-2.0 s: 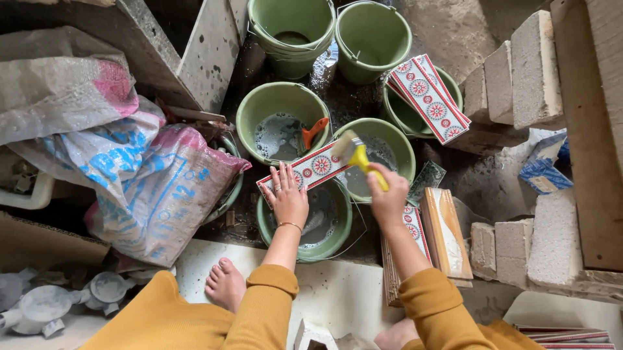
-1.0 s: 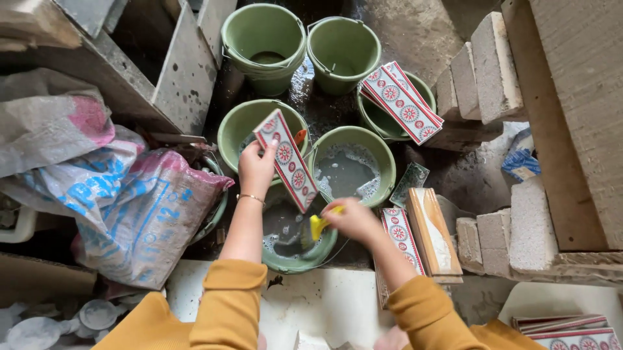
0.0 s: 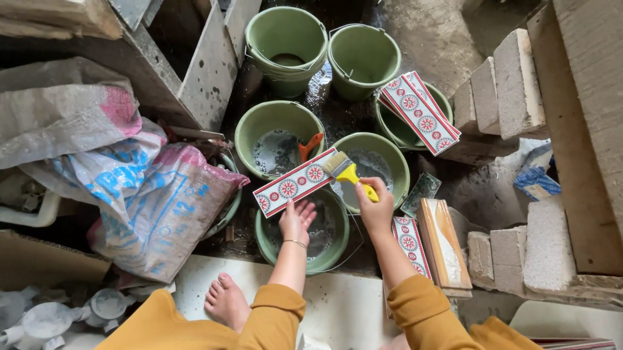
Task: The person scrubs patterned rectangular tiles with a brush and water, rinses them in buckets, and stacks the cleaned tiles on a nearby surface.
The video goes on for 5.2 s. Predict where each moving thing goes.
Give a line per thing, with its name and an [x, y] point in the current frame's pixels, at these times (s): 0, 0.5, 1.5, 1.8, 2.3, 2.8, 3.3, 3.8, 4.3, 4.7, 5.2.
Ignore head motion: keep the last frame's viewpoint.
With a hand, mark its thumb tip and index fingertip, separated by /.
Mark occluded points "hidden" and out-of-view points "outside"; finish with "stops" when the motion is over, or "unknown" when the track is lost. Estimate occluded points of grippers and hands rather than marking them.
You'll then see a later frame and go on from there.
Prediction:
yellow-handled paintbrush: [349, 174] [325, 169] [333, 184] [322, 199] [314, 200] [330, 184] [328, 180] [326, 173] [313, 182] [285, 197] [313, 189]
left hand: [288, 199]/[295, 203] [301, 194]/[279, 175] [305, 196]/[279, 177] [299, 196]/[279, 177] [289, 197]/[280, 177] [292, 198]/[280, 178] [291, 199]/[279, 178] [295, 202]/[280, 177] [252, 184]/[250, 173] [258, 180]/[261, 178] [286, 202]/[274, 180]
right hand: [357, 186]/[360, 181] [328, 185]/[336, 175] [342, 196]/[347, 189] [329, 214]/[333, 205] [325, 223]/[323, 209] [337, 195]/[336, 187] [336, 188]/[334, 179] [333, 187]/[327, 177] [327, 184]/[324, 176] [294, 200]/[292, 192] [327, 192]/[325, 184]

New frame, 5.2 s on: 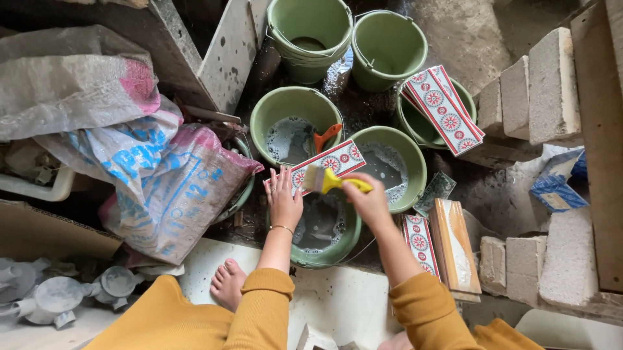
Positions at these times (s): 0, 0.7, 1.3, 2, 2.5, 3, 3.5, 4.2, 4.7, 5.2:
yellow-handled paintbrush: [330, 181] [361, 159] [372, 162] [334, 192] [352, 174] [365, 158] [362, 157] [375, 181] [324, 228] [328, 183]
left hand: [299, 192]/[289, 168] [300, 191]/[287, 168] [309, 194]/[291, 171] [308, 195]/[291, 171] [310, 192]/[292, 170] [279, 173]/[277, 162] [298, 184]/[282, 166] [297, 195]/[299, 173] [301, 180]/[303, 168] [296, 176]/[294, 168]
right hand: [345, 186]/[343, 176] [369, 170]/[372, 162] [384, 170]/[385, 161] [347, 199]/[345, 188] [362, 184]/[366, 174] [375, 168]/[376, 160] [374, 166]/[374, 159] [390, 186]/[386, 177] [326, 236]/[324, 228] [323, 208]/[326, 198]

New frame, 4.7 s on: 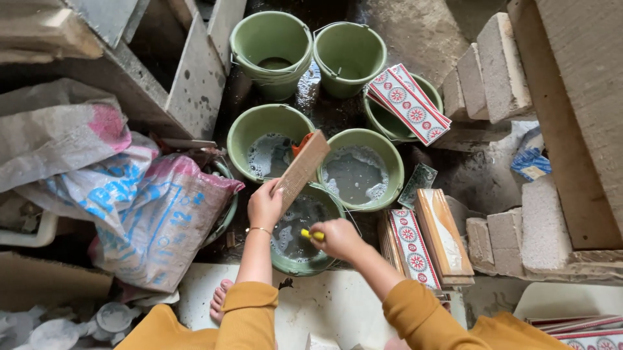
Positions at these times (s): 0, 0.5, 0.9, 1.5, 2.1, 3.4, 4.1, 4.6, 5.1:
red and white patterned rectangular tile: [299, 173] [293, 177] [296, 171] [287, 182] [300, 187] [301, 189] [301, 189] [302, 190] [308, 181]
yellow-handled paintbrush: [310, 234] [304, 190] [314, 177] [312, 195] [334, 170] [374, 165] [334, 184] [338, 206] [289, 242]
left hand: [281, 192]/[281, 180] [276, 189]/[273, 181] [278, 189]/[278, 179] [273, 197]/[270, 185] [299, 200]/[282, 177] [306, 211]/[294, 180] [306, 211]/[293, 180] [301, 216]/[293, 182] [302, 207]/[297, 186]
right hand: [312, 242]/[310, 235] [303, 215]/[304, 205] [323, 195]/[318, 185] [322, 203]/[316, 194] [351, 175]/[346, 169] [382, 171]/[382, 165] [346, 185]/[343, 179] [354, 198]/[350, 192] [314, 244]/[307, 232]

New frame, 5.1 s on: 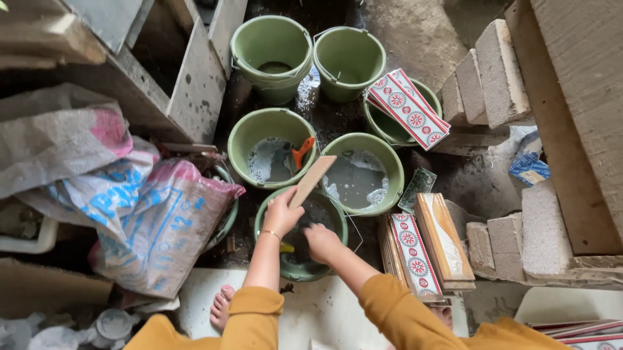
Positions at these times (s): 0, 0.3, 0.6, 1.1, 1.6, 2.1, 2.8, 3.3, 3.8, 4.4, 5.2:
red and white patterned rectangular tile: [308, 183] [291, 172] [291, 184] [292, 186] [297, 178] [328, 185] [363, 176] [354, 162] [364, 159] [369, 177] [339, 177]
small grey scrubbing cloth: hidden hidden [313, 238] [326, 208] [337, 182] [343, 175] [352, 165] [343, 166] [373, 151] [357, 169] hidden
left hand: [301, 209]/[297, 188] [297, 200]/[290, 185] [295, 199]/[291, 186] [299, 198]/[294, 189] [298, 187]/[300, 183] [323, 183]/[331, 189] [347, 171]/[359, 175] [337, 156]/[357, 160] [351, 154]/[365, 156] [370, 174]/[358, 155] [340, 186]/[327, 159]
right hand: [313, 246]/[306, 235] [313, 257]/[312, 253] [310, 233]/[310, 226] [317, 251]/[320, 252] [337, 185]/[342, 179] [346, 205]/[349, 201] [353, 177]/[347, 160] [346, 177]/[339, 161] [378, 156]/[374, 142] [355, 180]/[358, 163] [360, 194]/[357, 195]

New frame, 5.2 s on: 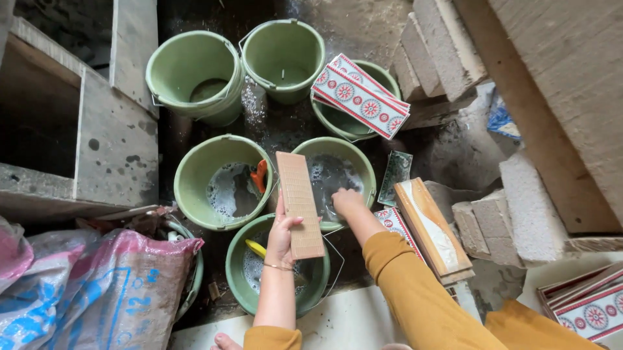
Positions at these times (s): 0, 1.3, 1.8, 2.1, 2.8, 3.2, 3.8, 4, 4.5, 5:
red and white patterned rectangular tile: [300, 205] [300, 175] [309, 178] [321, 193] [329, 192] [326, 187] [307, 187] [296, 192] [274, 165] [260, 166]
small grey scrubbing cloth: hidden [303, 242] [295, 220] [303, 180] [339, 160] [358, 149] [291, 191] [298, 232] [315, 222] [316, 236]
left hand: [303, 217]/[284, 188] [287, 184]/[294, 171] [296, 179]/[317, 173] [301, 195]/[324, 188] [335, 204]/[298, 166] [318, 200]/[316, 189] [287, 198]/[303, 193] [289, 196]/[296, 201] [280, 183]/[279, 175] [267, 186]/[264, 177]
right hand: [337, 202]/[335, 203] [307, 252]/[293, 244] [308, 238]/[292, 216] [312, 173]/[301, 170] [331, 166]/[340, 153] [340, 162]/[360, 145] [300, 207]/[288, 192] [299, 244]/[289, 227] [324, 230]/[315, 226] [328, 226]/[324, 222]

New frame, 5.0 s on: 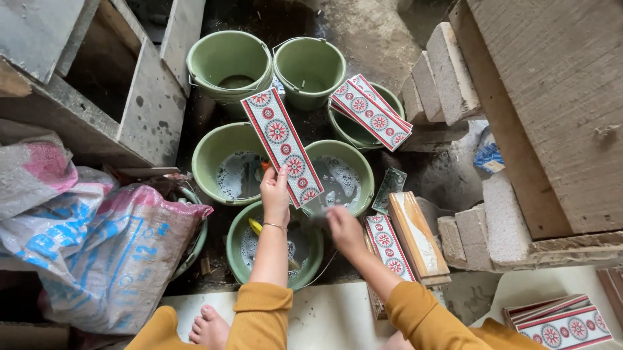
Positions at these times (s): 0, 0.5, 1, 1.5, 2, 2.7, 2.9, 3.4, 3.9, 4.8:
red and white patterned rectangular tile: [282, 148] [296, 175] [325, 177] [325, 177] [322, 191] [318, 179] [294, 168] [314, 141] [359, 106] [356, 111]
small grey scrubbing cloth: [316, 223] [341, 191] [340, 168] [340, 177] [362, 128] [317, 176] [306, 202] hidden hidden hidden
left hand: [285, 166]/[283, 158] [294, 185]/[291, 180] [316, 184]/[317, 180] [318, 183]/[323, 178] [317, 201]/[321, 192] [301, 182]/[317, 188] [287, 177]/[293, 174] [321, 153]/[315, 148] [376, 130]/[364, 120] [362, 123]/[358, 124]
right hand: [329, 215]/[325, 212] [324, 212]/[334, 211] [327, 180]/[339, 159] [335, 183]/[350, 161] [356, 140]/[361, 119] [307, 210]/[303, 188] [305, 238]/[296, 220] [369, 154]/[363, 152] [382, 113]/[382, 103] [367, 124]/[373, 116]

